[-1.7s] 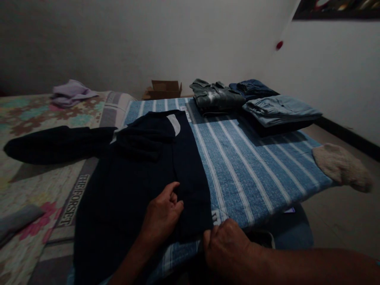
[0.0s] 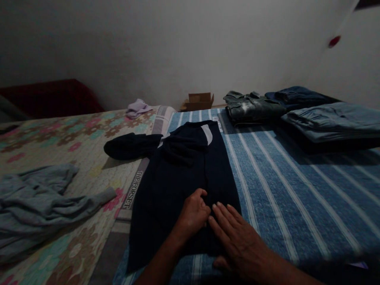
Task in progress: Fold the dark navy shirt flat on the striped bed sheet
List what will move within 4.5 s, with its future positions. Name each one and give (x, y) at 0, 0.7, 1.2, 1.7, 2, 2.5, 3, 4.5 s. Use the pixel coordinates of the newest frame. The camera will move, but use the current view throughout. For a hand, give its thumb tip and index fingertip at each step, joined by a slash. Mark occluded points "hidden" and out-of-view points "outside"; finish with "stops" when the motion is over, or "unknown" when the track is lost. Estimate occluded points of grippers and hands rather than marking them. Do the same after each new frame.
left hand: (206, 209)/(209, 195) (211, 193)/(209, 179) (210, 193)/(208, 181) (213, 187)/(216, 176) (224, 187)/(217, 172) (227, 188)/(215, 171) (232, 194)/(219, 176) unknown
right hand: (216, 267)/(208, 220) (216, 269)/(206, 223) (213, 264)/(203, 223) (210, 262)/(203, 221) (208, 254)/(202, 222) (211, 254)/(206, 228) (226, 174)/(223, 176) (251, 241)/(249, 243)

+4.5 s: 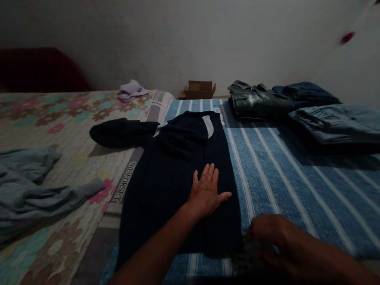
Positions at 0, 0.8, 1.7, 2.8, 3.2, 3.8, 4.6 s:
right hand: (253, 246)/(249, 245) (217, 217)/(208, 213) (211, 215)/(207, 216) (202, 212)/(197, 207) (209, 216)/(201, 213) (205, 260)/(199, 221) (205, 236)/(197, 220)

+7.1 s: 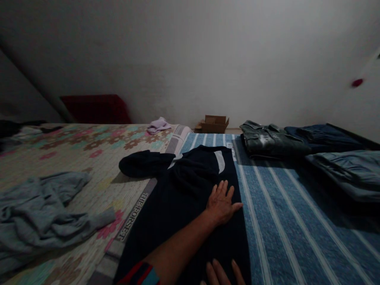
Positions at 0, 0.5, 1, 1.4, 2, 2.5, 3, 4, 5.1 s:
dark navy long-sleeved shirt: (187, 210) (187, 203) (188, 193) (189, 193) (191, 194) (190, 193) (190, 195) (193, 197) (193, 199)
left hand: (244, 203)/(234, 188) (258, 233)/(246, 205) (236, 212)/(239, 204) (233, 211)/(237, 204) (234, 208)/(236, 203) (235, 208)/(236, 203) (233, 209)/(235, 202) (235, 213)/(234, 202) (177, 183)/(183, 180)

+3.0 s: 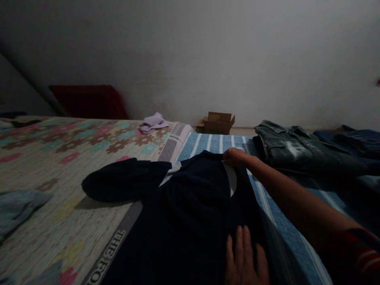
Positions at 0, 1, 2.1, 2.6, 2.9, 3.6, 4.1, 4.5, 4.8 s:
dark navy long-sleeved shirt: (190, 216) (194, 224) (195, 232) (193, 236) (193, 236) (194, 239) stops
left hand: (256, 257)/(259, 246) (260, 266)/(257, 243) (171, 218)/(182, 209) (96, 211)/(100, 208) (79, 238)/(89, 233) (107, 229)/(100, 235) (107, 224)/(105, 219) (162, 242)/(171, 218) (152, 248)/(168, 223)
right hand: (226, 162)/(227, 163) (224, 176)/(223, 174) (216, 204)/(215, 186) (220, 205)/(216, 189) (223, 205)/(216, 189) (225, 204)/(215, 188) (224, 205)/(214, 189) (224, 207)/(213, 196) (224, 207)/(213, 196)

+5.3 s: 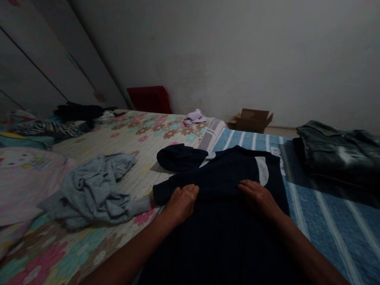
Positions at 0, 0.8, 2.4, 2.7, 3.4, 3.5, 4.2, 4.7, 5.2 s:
dark navy long-sleeved shirt: (222, 213) (220, 217) (221, 222) stops
left hand: (190, 200)/(199, 195) (175, 202)/(192, 194) unknown
right hand: (245, 193)/(237, 188) (232, 197)/(227, 195) (213, 200)/(211, 199) (199, 201)/(197, 200) (202, 198)/(200, 200) (202, 198)/(200, 200) (202, 197)/(199, 195) (202, 197)/(199, 197) (200, 202)/(198, 200)

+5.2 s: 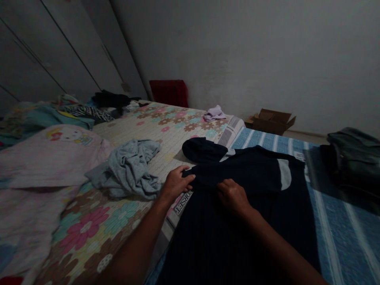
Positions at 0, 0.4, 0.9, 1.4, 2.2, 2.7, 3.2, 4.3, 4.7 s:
dark navy long-sleeved shirt: (241, 212) (239, 210) (239, 206) (237, 204) (235, 197) (237, 194) (240, 197) (240, 202) (237, 200)
left hand: (195, 176)/(191, 168) (191, 181)/(189, 169) (186, 176)/(176, 163) (198, 174)/(199, 164) (202, 157)/(200, 160) (230, 148)/(226, 152) (247, 179)/(239, 183) (301, 264)/(292, 251) (295, 269)/(292, 266)
right hand: (220, 191)/(217, 189) (213, 195)/(212, 195) (216, 194)/(214, 195) (256, 181)/(257, 185) (260, 170)/(259, 173) (263, 161)/(261, 159) (275, 165)/(273, 165) (279, 163)/(265, 171) (269, 167)/(272, 165)

